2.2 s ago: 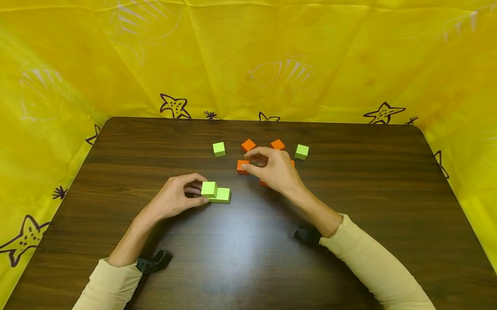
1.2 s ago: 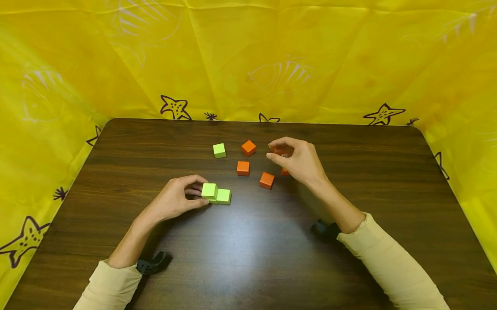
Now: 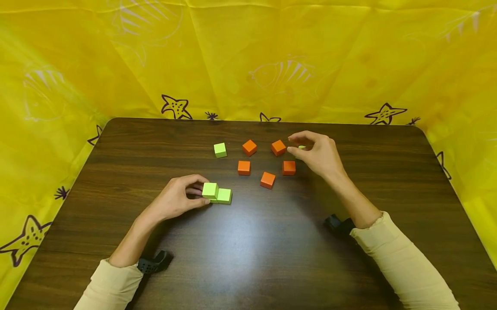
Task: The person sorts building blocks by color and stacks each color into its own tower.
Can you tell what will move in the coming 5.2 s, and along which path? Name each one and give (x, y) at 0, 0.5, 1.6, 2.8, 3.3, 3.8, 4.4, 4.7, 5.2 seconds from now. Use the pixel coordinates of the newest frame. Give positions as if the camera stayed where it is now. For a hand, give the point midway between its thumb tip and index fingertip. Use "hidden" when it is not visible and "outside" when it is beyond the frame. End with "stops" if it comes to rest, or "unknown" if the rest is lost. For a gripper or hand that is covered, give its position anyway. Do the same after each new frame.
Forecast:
lime green block: (302, 149) (302, 149) (302, 149) (303, 151) (303, 147) (298, 147) (290, 149) (284, 152) (272, 158)
right hand: (287, 144) (294, 143) (302, 146) (301, 150) (300, 146) (296, 146) (288, 148) (281, 151) (270, 159)

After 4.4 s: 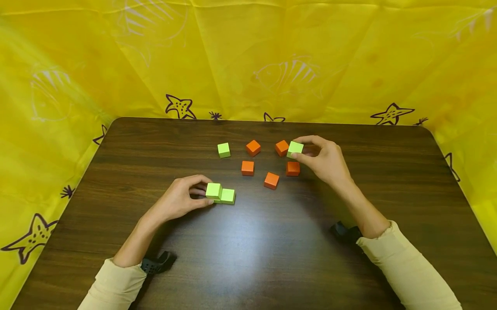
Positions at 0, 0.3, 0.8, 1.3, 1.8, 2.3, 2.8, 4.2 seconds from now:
lime green block: (295, 150) (289, 153) (277, 159) (266, 164) (253, 172) (239, 180) (233, 184) (226, 192)
right hand: (292, 149) (285, 152) (274, 159) (262, 165) (248, 173) (235, 181) (228, 187) (221, 194)

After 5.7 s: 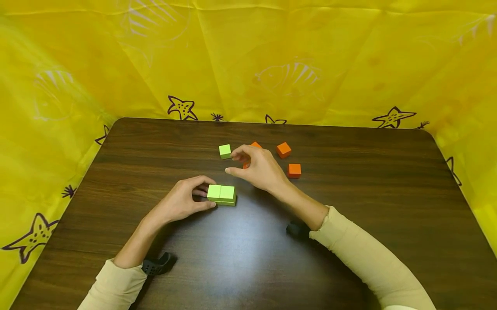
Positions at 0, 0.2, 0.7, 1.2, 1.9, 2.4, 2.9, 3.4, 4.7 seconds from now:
right hand: (226, 165) (225, 159) (225, 152) (223, 148) (223, 149) (223, 149) (222, 152) stops

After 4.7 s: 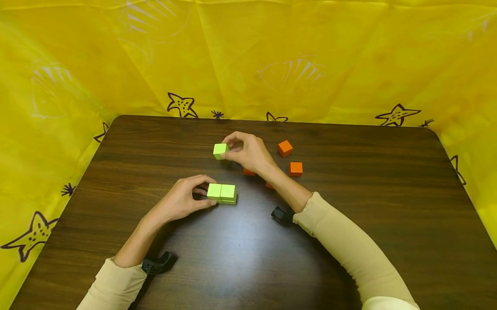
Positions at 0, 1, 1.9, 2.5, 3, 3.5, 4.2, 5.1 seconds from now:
lime green block: (221, 152) (220, 164) (220, 181) (218, 188) stops
left hand: (212, 197) (212, 197) (212, 197) (212, 197) (213, 197) (216, 192) (225, 183) (250, 172)
right hand: (218, 149) (220, 164) (220, 182) (219, 189) (219, 190) (222, 187) (242, 174) (272, 168)

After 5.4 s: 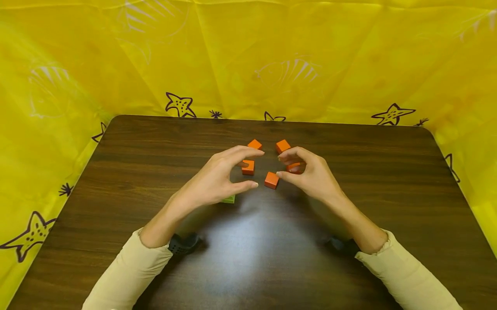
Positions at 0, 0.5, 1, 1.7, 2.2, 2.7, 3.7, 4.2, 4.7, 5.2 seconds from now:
orange block: (272, 180) (272, 180) (272, 180) (272, 179) (274, 181) (277, 181) (278, 191) (277, 196) stops
left hand: (258, 170) (269, 171) (275, 172) (275, 176) (272, 179) (272, 180) (273, 192) (272, 196) stops
right hand: (277, 167) (283, 170) (283, 175) (282, 177) (281, 180) (279, 184) (280, 192) (279, 196) stops

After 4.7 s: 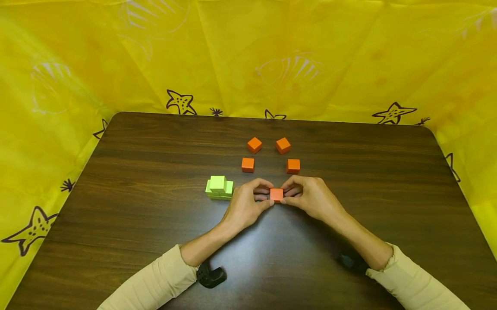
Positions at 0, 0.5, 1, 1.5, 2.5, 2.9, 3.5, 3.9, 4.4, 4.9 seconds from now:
right hand: (279, 197) (279, 198) (279, 197) (285, 183) (295, 160) (294, 162) (292, 165) (293, 164) (295, 165) (297, 171)

